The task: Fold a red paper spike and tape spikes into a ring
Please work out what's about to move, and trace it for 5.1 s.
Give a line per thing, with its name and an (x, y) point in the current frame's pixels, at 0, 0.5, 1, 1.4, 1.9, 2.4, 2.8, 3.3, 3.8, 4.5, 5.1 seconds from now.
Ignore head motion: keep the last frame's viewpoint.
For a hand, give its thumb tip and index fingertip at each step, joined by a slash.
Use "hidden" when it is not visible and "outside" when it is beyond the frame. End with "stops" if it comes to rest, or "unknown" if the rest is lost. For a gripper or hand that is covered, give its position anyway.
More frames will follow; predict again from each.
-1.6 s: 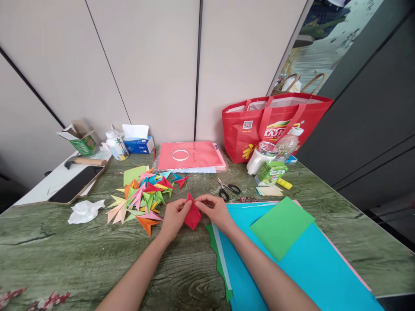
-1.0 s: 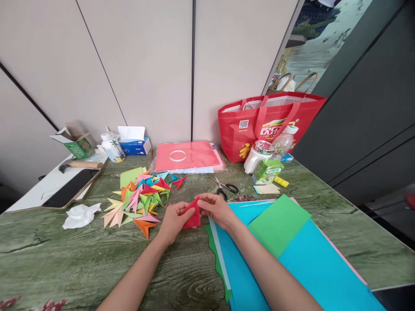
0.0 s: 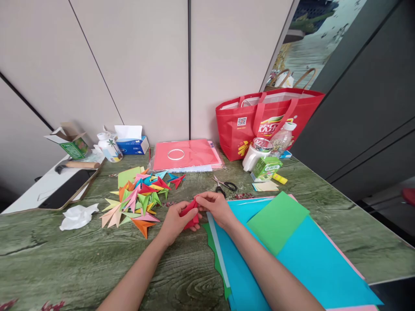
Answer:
red folded paper spike: (191, 213) (192, 217) (194, 217) (194, 218) (189, 212) (188, 211) (189, 209) (188, 208) (188, 205) (189, 210) (186, 207)
left hand: (200, 210)/(199, 211) (201, 212)/(199, 214) (202, 213)/(198, 216) (203, 213)/(199, 217) (193, 204)/(190, 212) (189, 201)/(188, 210) (187, 199)/(188, 206) (185, 198)/(186, 205) (187, 199)/(187, 206) (189, 201)/(188, 207) (185, 199)/(185, 204)
right hand: (197, 199)/(196, 199) (197, 199)/(195, 201) (195, 200)/(197, 204) (197, 201)/(197, 202) (192, 211)/(192, 206) (192, 213)/(193, 204) (191, 209)/(193, 203) (192, 214)/(191, 198) (190, 211)/(189, 199) (192, 204)/(190, 206) (194, 204)/(188, 201)

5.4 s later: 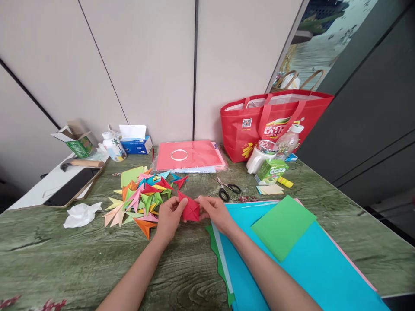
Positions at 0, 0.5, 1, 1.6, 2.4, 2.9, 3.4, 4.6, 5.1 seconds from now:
red folded paper spike: (190, 209) (194, 207) (195, 210) (197, 208) (198, 212) (200, 211) (200, 212) (204, 218) (203, 218)
left hand: (189, 200)/(189, 204) (196, 205)/(194, 209) (200, 210)/(197, 212) (200, 207)/(201, 212) (204, 215)/(203, 216) (206, 216)/(204, 218) (208, 216)/(206, 219) (213, 222)/(212, 225) (213, 221)/(210, 227)
right hand: (197, 200)/(191, 205) (196, 201)/(195, 207) (197, 204)/(197, 203) (197, 205)/(198, 202) (199, 203)/(202, 206) (213, 186)/(211, 195) (205, 196)/(206, 210) (204, 195)/(209, 209) (200, 198)/(205, 209)

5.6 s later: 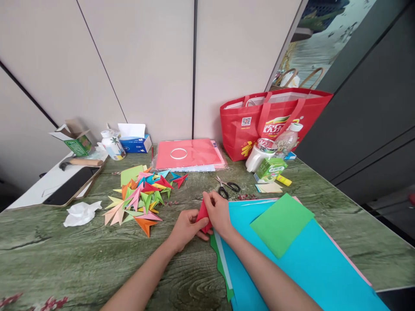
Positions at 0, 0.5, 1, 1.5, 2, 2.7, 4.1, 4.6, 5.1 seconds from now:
red folded paper spike: (204, 215) (192, 203) (193, 201) (197, 206) (197, 202) (194, 208) (195, 208) (191, 205) (187, 202)
left hand: (214, 220)/(212, 224) (199, 204)/(200, 206) (195, 203)/(191, 201) (195, 203)/(189, 197) (196, 203)/(191, 200) (194, 204)/(192, 200) (194, 204)/(191, 202) (190, 201)/(186, 199) (185, 198)/(181, 196)
right hand: (205, 193)/(208, 206) (199, 197)/(199, 202) (199, 199)/(200, 197) (201, 198)/(197, 193) (199, 198)/(203, 191) (197, 202)/(197, 200) (195, 209)/(199, 201) (192, 205)/(197, 207) (190, 213)/(195, 208)

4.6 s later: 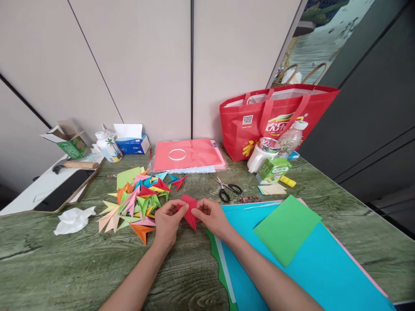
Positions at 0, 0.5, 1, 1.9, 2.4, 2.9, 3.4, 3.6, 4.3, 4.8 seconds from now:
red folded paper spike: (190, 211) (186, 207) (195, 217) (194, 217) (194, 217) (193, 217) (191, 198) (191, 197) (192, 200) (187, 202)
left hand: (189, 206)/(184, 204) (184, 203)/(179, 201) (194, 211)/(191, 205) (192, 211)/(191, 207) (190, 210)/(192, 209) (188, 210)/(191, 212) (188, 207)/(183, 203) (189, 208)/(183, 199) (191, 209)/(189, 204) (189, 206)/(187, 205)
right hand: (191, 210)/(196, 212) (188, 219)/(194, 213) (195, 209)/(196, 208) (195, 210)/(195, 208) (195, 208)/(193, 207) (196, 208)/(194, 210) (196, 207)/(195, 206) (196, 207)/(199, 202) (195, 211)/(200, 204) (194, 212)/(196, 203)

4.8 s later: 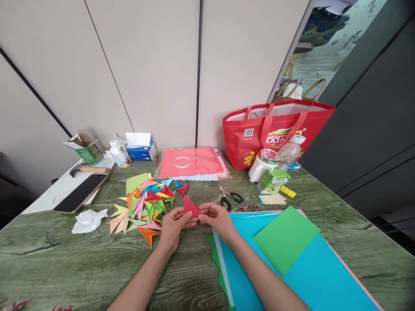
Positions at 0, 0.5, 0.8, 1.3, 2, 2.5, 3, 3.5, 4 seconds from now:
red folded paper spike: (191, 208) (190, 208) (191, 208) (193, 210) (191, 214) (191, 215) (189, 216) (191, 222) (193, 223)
left hand: (193, 213)/(191, 211) (194, 214)/(192, 212) (194, 214)/(192, 212) (198, 216)/(195, 214) (196, 215)/(195, 217) (196, 215)/(195, 216) (192, 216)/(191, 212) (194, 220)/(193, 219) (197, 221)/(196, 220)
right hand: (198, 218)/(199, 210) (199, 216)/(199, 211) (199, 218)/(201, 211) (197, 218)/(199, 217) (196, 218)/(198, 217) (198, 218)/(199, 216) (199, 219)/(198, 215) (197, 214)/(199, 226) (197, 216)/(196, 226)

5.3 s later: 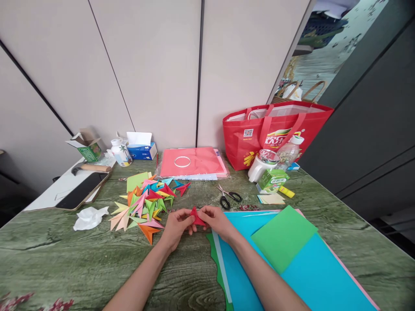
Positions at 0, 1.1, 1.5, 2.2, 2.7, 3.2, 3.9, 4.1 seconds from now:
red folded paper spike: (196, 218) (199, 210) (200, 208) (197, 213) (197, 215) (197, 211) stops
right hand: (196, 212)/(198, 220) (197, 212)/(199, 208) (200, 210)/(201, 207) (197, 214)/(197, 212) (197, 214)/(197, 211) (197, 211)/(198, 209) stops

